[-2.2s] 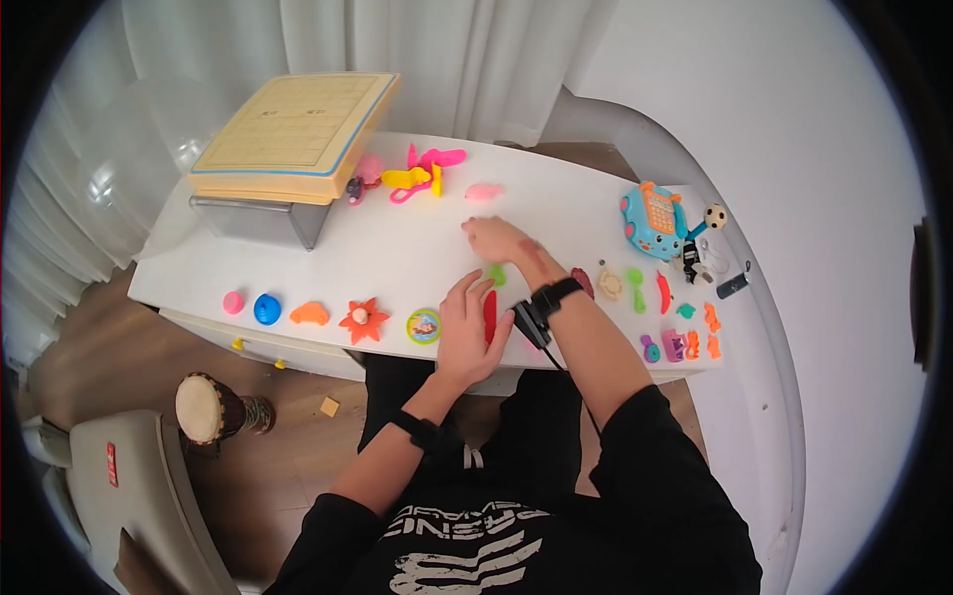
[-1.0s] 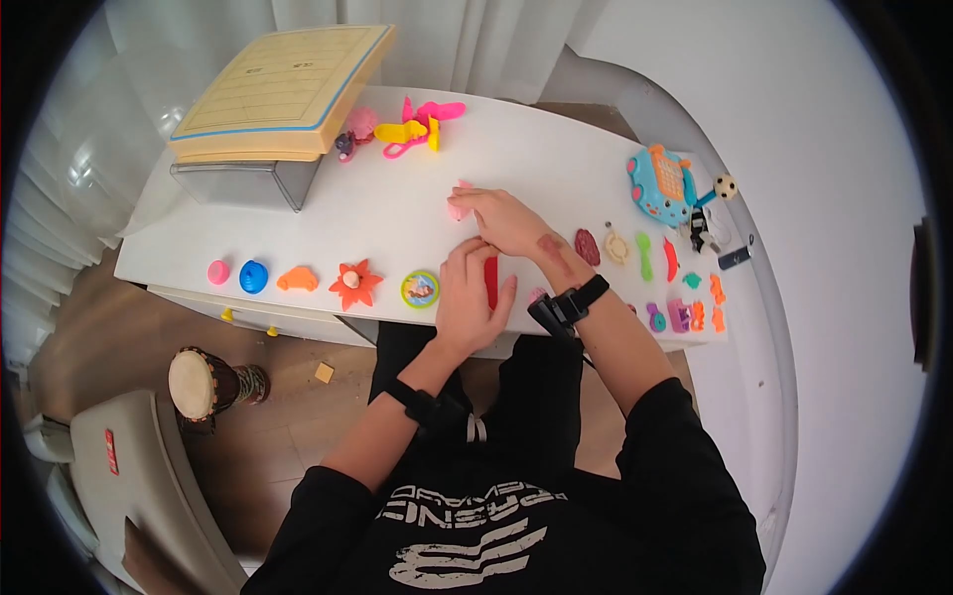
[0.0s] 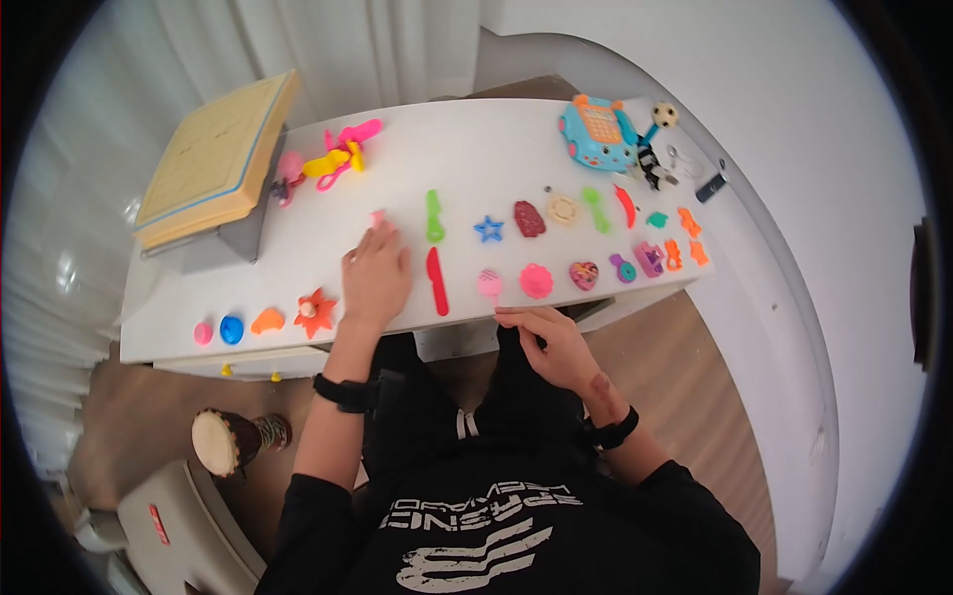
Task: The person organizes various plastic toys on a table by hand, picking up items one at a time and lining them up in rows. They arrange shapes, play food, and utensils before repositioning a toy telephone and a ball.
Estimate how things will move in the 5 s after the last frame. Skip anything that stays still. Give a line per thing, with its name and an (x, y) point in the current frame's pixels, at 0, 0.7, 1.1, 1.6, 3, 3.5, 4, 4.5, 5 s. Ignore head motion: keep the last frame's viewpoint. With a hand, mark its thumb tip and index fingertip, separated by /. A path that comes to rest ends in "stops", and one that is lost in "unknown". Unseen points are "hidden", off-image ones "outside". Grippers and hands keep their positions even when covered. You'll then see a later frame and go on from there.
blue round toy: (232, 330) (232, 330) (232, 330) hidden (231, 306) (275, 284) (320, 259) (318, 243) (318, 243)
small pink ball: (204, 333) (204, 333) (204, 333) hidden (205, 317) (245, 295) (282, 269) (278, 259) (274, 248)
left hand: (405, 250)/(394, 230) (437, 327)/(441, 298) (413, 407)/(425, 386) (268, 293)/(276, 284) (233, 313)/(219, 292) (283, 287)/(258, 273) (333, 260)/(304, 245) (323, 258)/(281, 243) (337, 264)/(313, 237)
right hand: (523, 332)/(502, 318) (513, 389)/(514, 394) (507, 368)/(506, 374) stops

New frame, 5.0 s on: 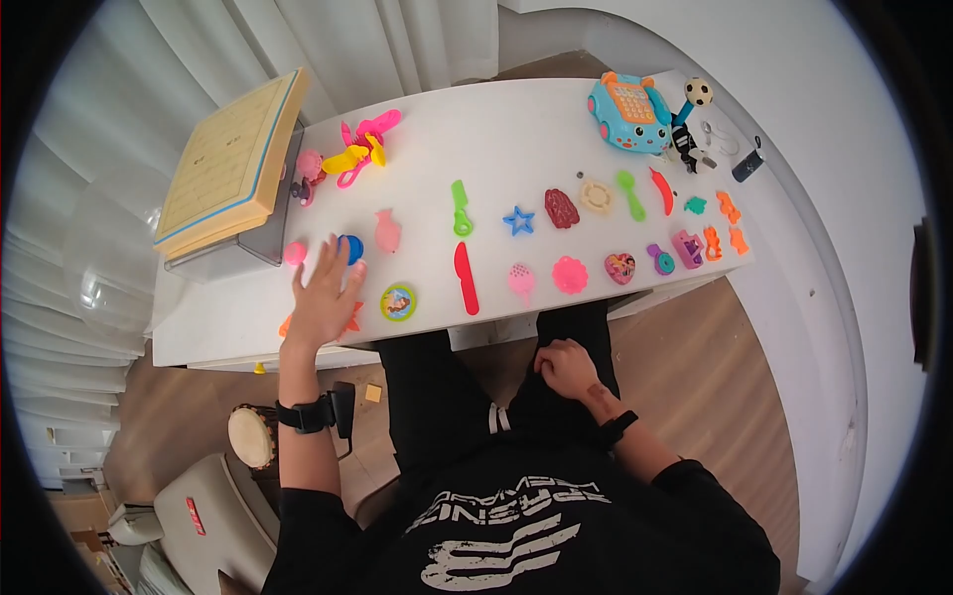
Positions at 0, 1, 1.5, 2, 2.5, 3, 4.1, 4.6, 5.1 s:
left hand: (360, 266)/(335, 238) (335, 271)/(311, 241) (299, 262)/(288, 241) (235, 287)/(248, 293) (238, 278)/(241, 290) (241, 279)/(245, 289) (299, 299)/(279, 292) (434, 296)/(427, 293) (499, 312)/(492, 305)
right hand: (544, 362)/(541, 368) (544, 365)/(539, 368) (550, 364)/(543, 366) (548, 365)/(541, 368) (574, 361)/(563, 361) (557, 354)/(556, 356) (558, 350)/(556, 351) unknown

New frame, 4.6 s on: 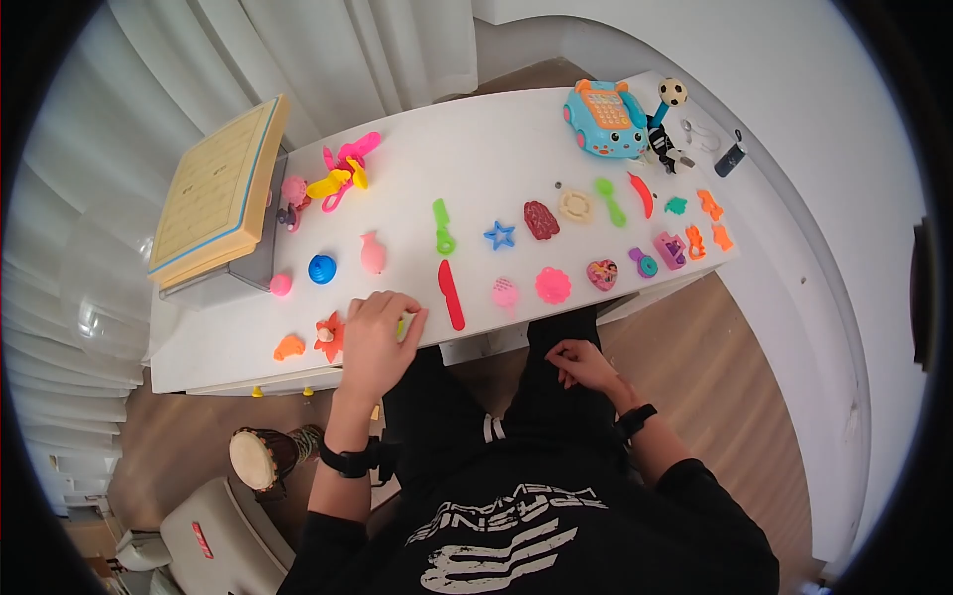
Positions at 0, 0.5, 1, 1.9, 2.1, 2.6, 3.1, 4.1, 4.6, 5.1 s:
left hand: (420, 315)/(412, 312) (484, 326)/(476, 320) (530, 321)/(524, 310) (612, 316)/(607, 304) (632, 311)/(630, 299) (666, 301)/(670, 283) (695, 305)/(698, 288) (464, 404)/(460, 395) (461, 409)/(453, 408) (458, 407)/(454, 407)

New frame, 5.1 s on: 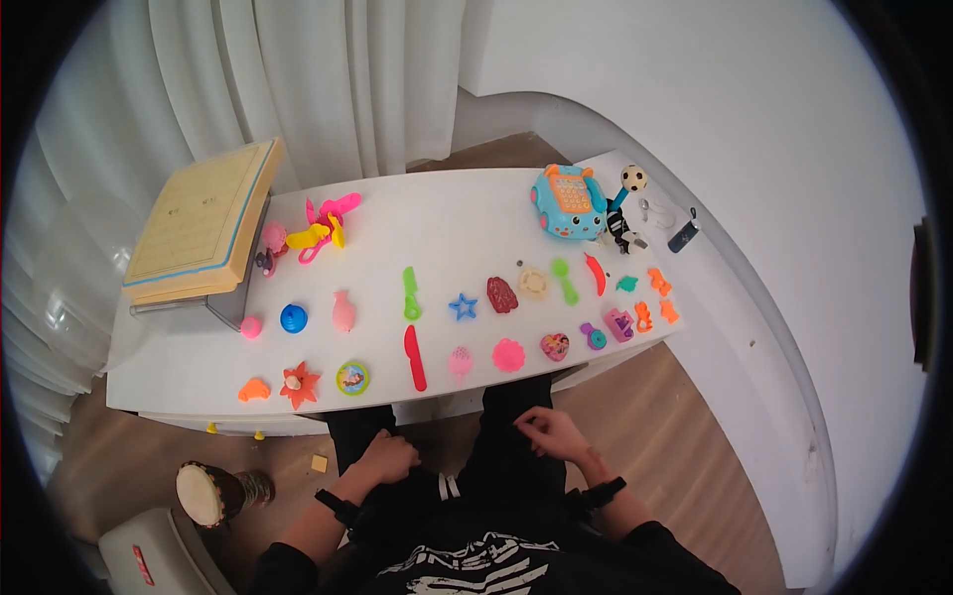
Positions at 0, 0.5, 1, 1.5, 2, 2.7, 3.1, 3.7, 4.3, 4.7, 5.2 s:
bunch of pink and yellow toy utensils: (322, 229) (322, 229) (322, 229) (331, 226) (438, 208) (470, 208) (470, 208) (472, 201) (451, 201) stops
left hand: (413, 463)/(409, 464) (302, 401)/(234, 357) (328, 322)/(287, 281) (317, 236)/(318, 226) (438, 218)/(436, 209) (421, 204)/(411, 190) (319, 256)/(305, 241) (490, 250)/(482, 204) (466, 244)/(456, 197) (471, 243)/(461, 199) (445, 233)/(428, 189)
right hand: (520, 427)/(519, 425) (563, 358)/(603, 312) (552, 390)/(565, 370) (508, 429)/(519, 434) stops

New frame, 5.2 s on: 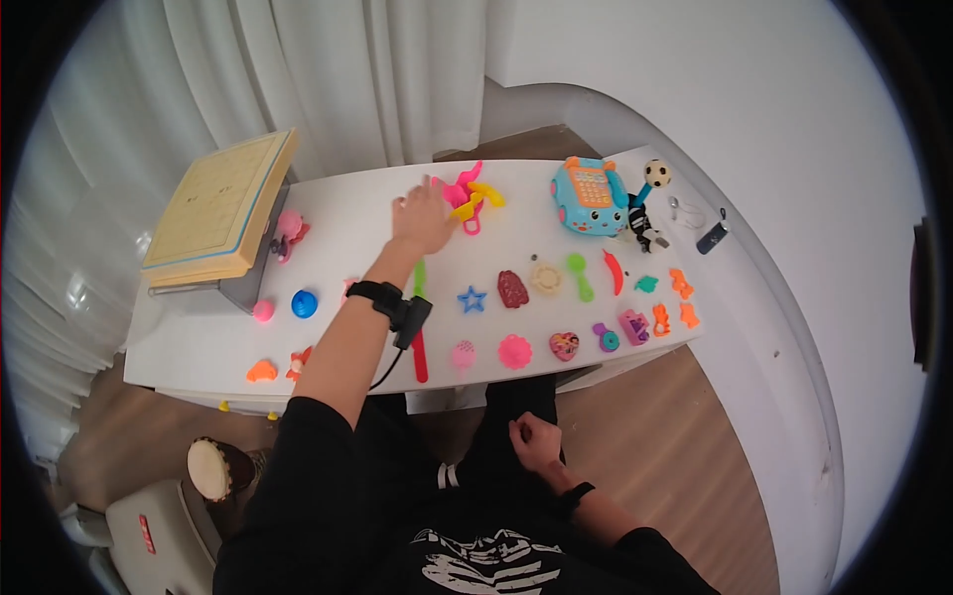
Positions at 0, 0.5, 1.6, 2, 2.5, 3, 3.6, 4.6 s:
pink toy figure: (292, 226) (292, 226) (302, 220) (333, 213) (403, 200) (407, 203) (405, 203) (396, 205)
left hand: (457, 225)/(441, 179) (296, 234)/(283, 210) (306, 219)/(303, 212) (337, 213)/(330, 193) (413, 205)/(401, 179) (410, 203)/(405, 181) (415, 217)/(386, 174) (402, 221)/(375, 172)

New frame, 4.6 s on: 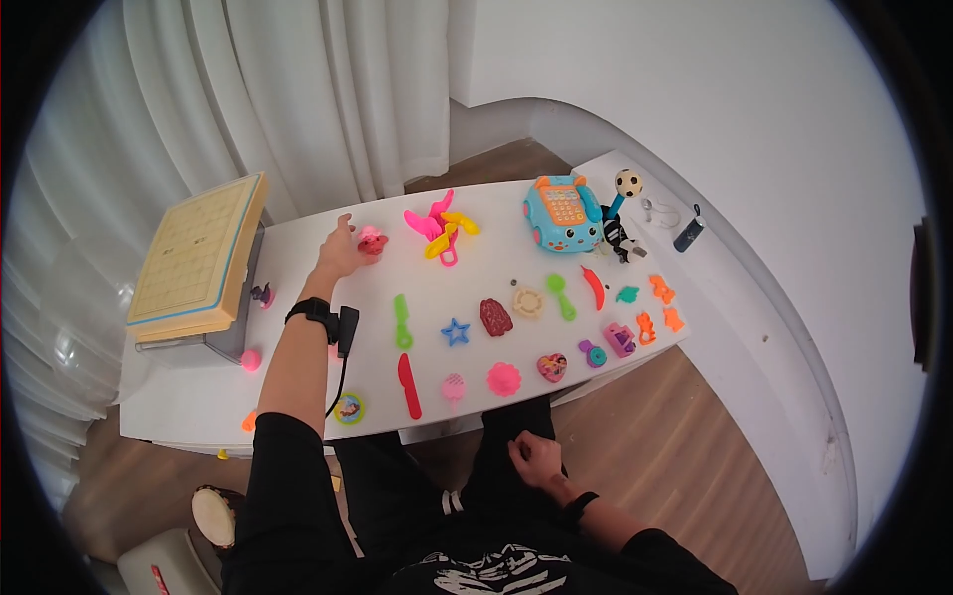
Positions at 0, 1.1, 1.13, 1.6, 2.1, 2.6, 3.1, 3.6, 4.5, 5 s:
small dark purple figurine: (262, 295) (262, 295) (262, 295) (262, 295) (262, 295) (282, 280) (301, 266) (321, 253) stops
left hand: (379, 258)/(348, 210) (381, 257)/(356, 214) (381, 257)/(356, 214) (387, 253)/(361, 212) (380, 257)/(357, 215) (294, 270)/(275, 238) (274, 291)/(269, 277) (327, 259)/(320, 247) stops

